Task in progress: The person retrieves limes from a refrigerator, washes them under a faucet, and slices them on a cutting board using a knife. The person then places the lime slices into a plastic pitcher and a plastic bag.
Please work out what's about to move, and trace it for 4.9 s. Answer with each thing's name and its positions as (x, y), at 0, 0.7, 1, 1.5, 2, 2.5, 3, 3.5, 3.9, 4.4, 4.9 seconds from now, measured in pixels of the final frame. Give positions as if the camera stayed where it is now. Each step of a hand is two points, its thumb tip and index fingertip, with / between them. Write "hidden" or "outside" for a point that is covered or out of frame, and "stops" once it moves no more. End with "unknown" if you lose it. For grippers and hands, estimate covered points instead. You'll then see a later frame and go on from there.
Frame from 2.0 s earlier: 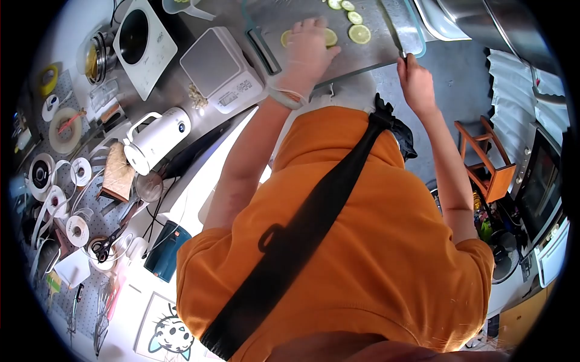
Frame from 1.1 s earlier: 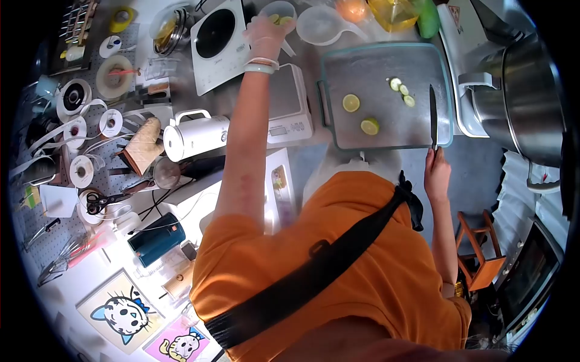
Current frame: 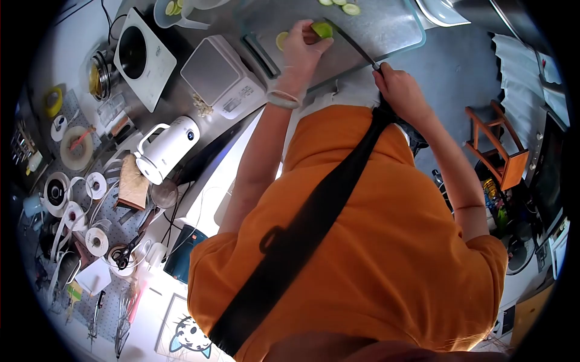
kitchen knife: (364, 54) (338, 34) (344, 44) (346, 46) (364, 58) (361, 62) (357, 59) (360, 56) (366, 58) (360, 62) (345, 51)
green lime half: (322, 30) (324, 25) (328, 26) (341, 40) (343, 40) (337, 35) (333, 33) (334, 34) (330, 34) (326, 33) (325, 32)
right hand: (375, 74)/(385, 76) (344, 46)/(353, 50) (354, 63)/(362, 66) (352, 60)/(364, 62) (370, 75)/(381, 75) (369, 79)/(380, 81) (360, 71)/(368, 72) (370, 69)/(381, 71) (375, 76)/(387, 79) (371, 80)/(383, 82) (356, 66)/(365, 68)

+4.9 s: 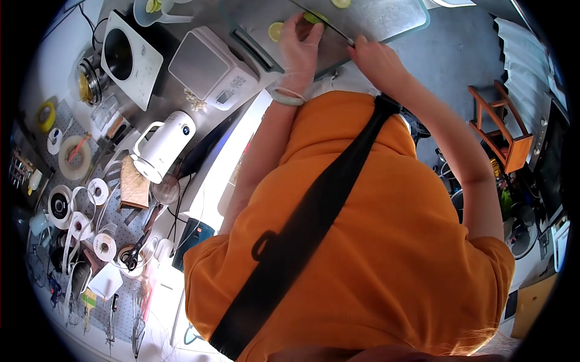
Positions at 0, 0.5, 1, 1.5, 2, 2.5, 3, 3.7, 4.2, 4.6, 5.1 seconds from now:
kitchen knife: (340, 33) (350, 44) (355, 46) (359, 49) (351, 39) (354, 43) (342, 37) (356, 32) (384, 25) (386, 18) (379, 28)
green lime half: (314, 18) (312, 19) (312, 18) (313, 17) (309, 13) (312, 15) (312, 15) (318, 17) (336, 14) (163, 2) (147, 1)
left hand: (320, 26)/(305, 14) (320, 27)/(304, 15) (322, 27)/(305, 13) (321, 26)/(305, 13) (320, 23)/(305, 13) (322, 23)/(307, 13) (322, 23)/(305, 14) (323, 23)/(306, 11) (343, 26)/(331, 1) outside outside
right hand: (352, 49)/(363, 51) (359, 59)/(369, 61) (367, 64)/(380, 65) (372, 68)/(386, 69) (362, 55)/(376, 57) (362, 57)/(375, 60) (350, 51)/(363, 54) (365, 50)/(378, 53) (390, 48)/(399, 51) (396, 43)/(405, 53) (393, 52)/(402, 63)

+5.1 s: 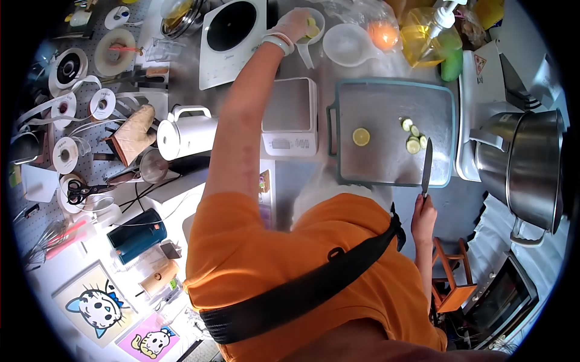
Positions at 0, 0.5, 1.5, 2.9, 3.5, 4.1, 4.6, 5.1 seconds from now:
kitchen knife: (426, 179) (425, 178) (423, 173) (429, 137) stops
clear plastic bag: (367, 20) (367, 20) (367, 20) (367, 20) (369, 28) (374, 37) (372, 40) (351, 41)
orange: (382, 35) (382, 35) (382, 35) (382, 35) (377, 31) (379, 38) outside (342, 0)
left hand: (313, 29)/(310, 18) (301, 29)/(303, 24) (411, 157)/(421, 133) (355, 80)/(350, 63) (355, 90)/(351, 83) (360, 39)/(356, 22) (345, 32)/(339, 26) (335, 70)/(334, 55)
right hand: (420, 195)/(420, 204) (419, 192)/(419, 201) (416, 187)/(417, 194) (383, 62)/(381, 47) (377, 39)/(376, 26) (377, 45)/(375, 23) outside (344, 9)/outside

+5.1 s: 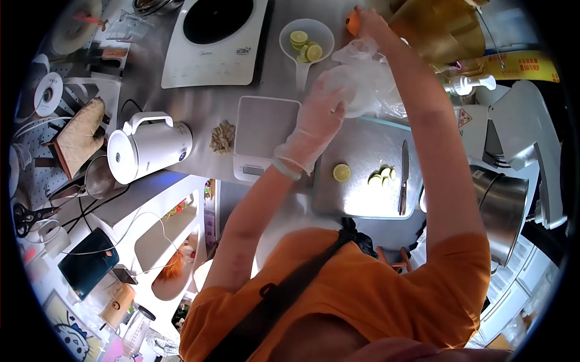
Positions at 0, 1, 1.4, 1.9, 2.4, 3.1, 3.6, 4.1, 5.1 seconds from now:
yellowish lime half: (342, 172) (342, 172) (342, 172) (342, 172) (342, 172) (342, 157) (306, 39) hidden hidden
bunch of lime end scraps: (382, 176) (377, 181) (379, 183) (393, 50) hidden hidden (385, 73) stops
clear plastic bag: (367, 80) (383, 82) (390, 83) stops
left hand: (343, 107)/(345, 90) (380, 157)/(386, 144) (364, 157)/(369, 143) (343, 135)/(344, 121) (343, 147)/(347, 134) (340, 166)/(342, 147) (305, 35)/(300, 26) unknown
right hand: (356, 34)/(356, 10) (376, 186)/(382, 169) (377, 188)/(380, 180) (401, 53)/(399, 42) (393, 152)/(397, 142) (393, 168)/(396, 163) (393, 168)/(394, 165) unknown

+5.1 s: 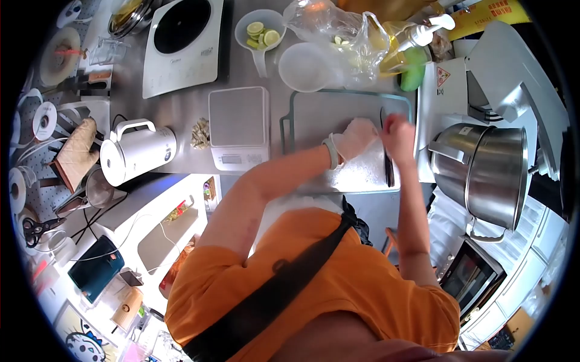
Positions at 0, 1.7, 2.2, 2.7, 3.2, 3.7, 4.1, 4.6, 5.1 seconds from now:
bunch of lime end scraps: (341, 42) hidden (228, 253) (217, 225) (219, 198) stops
clear plastic bag: (343, 38) hidden (214, 288) (217, 230) (217, 202) (217, 202) (220, 200) stops

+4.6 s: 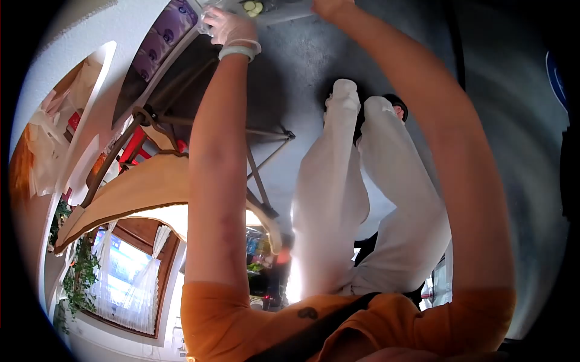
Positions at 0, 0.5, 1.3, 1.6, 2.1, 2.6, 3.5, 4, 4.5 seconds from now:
clear plastic bag: (260, 10) (273, 1) hidden hidden hidden hidden hidden hidden hidden
empty translucent plastic pitcher: hidden hidden hidden hidden hidden hidden hidden outside (430, 351)
stainless steel refrigerator door: hidden hidden hidden hidden hidden hidden hidden (471, 303) (411, 292)
left hand: (252, 16)/(206, 13) (260, 32)/(248, 18) unknown
right hand: outside (324, 63)/(310, 28) outside unknown

